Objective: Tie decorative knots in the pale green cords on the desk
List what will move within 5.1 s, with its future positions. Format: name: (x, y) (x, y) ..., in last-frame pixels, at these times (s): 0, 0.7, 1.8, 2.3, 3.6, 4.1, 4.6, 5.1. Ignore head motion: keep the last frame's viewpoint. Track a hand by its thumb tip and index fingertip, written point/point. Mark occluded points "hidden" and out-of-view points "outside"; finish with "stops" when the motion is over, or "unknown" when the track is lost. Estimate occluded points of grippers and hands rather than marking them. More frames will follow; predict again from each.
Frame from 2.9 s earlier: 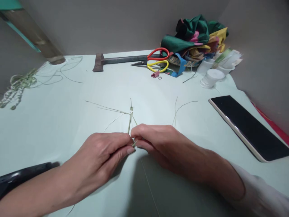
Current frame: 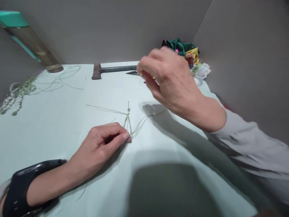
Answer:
left hand: (127, 133)/(127, 146) (128, 131)/(128, 144) (131, 130)/(128, 143) (129, 131)/(128, 144) (133, 132)/(129, 141) (132, 131)/(129, 142) (133, 135)/(128, 143) (133, 134)/(130, 143)
right hand: (152, 79)/(143, 86) (134, 127)/(131, 135) (135, 129)/(130, 136) (133, 132)/(130, 140) (137, 132)/(138, 137) (148, 134)/(143, 146) (196, 132)/(194, 138) (132, 135)/(137, 145)

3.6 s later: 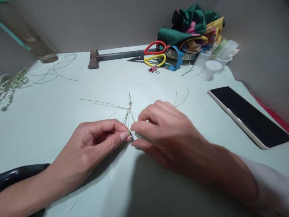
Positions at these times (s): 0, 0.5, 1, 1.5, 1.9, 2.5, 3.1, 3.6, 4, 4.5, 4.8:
smartphone: (247, 116) (247, 116) (247, 116) (247, 116) (247, 116) (247, 116) (247, 116) (247, 116) (274, 116) (244, 115) (260, 113)
left hand: (132, 134)/(127, 144) (129, 133)/(127, 145) (131, 138)/(125, 147) (131, 137)/(128, 147) (126, 132)/(126, 133) (124, 139)/(122, 151) (125, 138)/(119, 151) (129, 140)/(127, 144) (125, 154)/(133, 141) (142, 183)/(152, 167) (247, 135)/(217, 127)
right hand: (136, 134)/(138, 139) (151, 137)/(145, 153) (222, 136)/(216, 144) (131, 137)/(138, 150) (159, 116)/(164, 125) (143, 93)/(146, 86) (142, 93)/(145, 84) (173, 149)/(173, 148) (278, 140)/(270, 111) (245, 131)/(255, 105) (257, 127)/(285, 94)

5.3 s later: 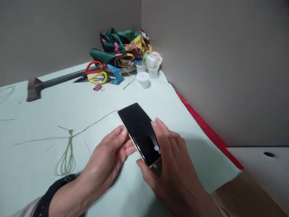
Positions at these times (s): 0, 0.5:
smartphone: (140, 133) (149, 127)
left hand: (132, 128)/(138, 127) (145, 137)/(142, 131)
right hand: (143, 156)/(151, 122) (158, 151)/(165, 119)

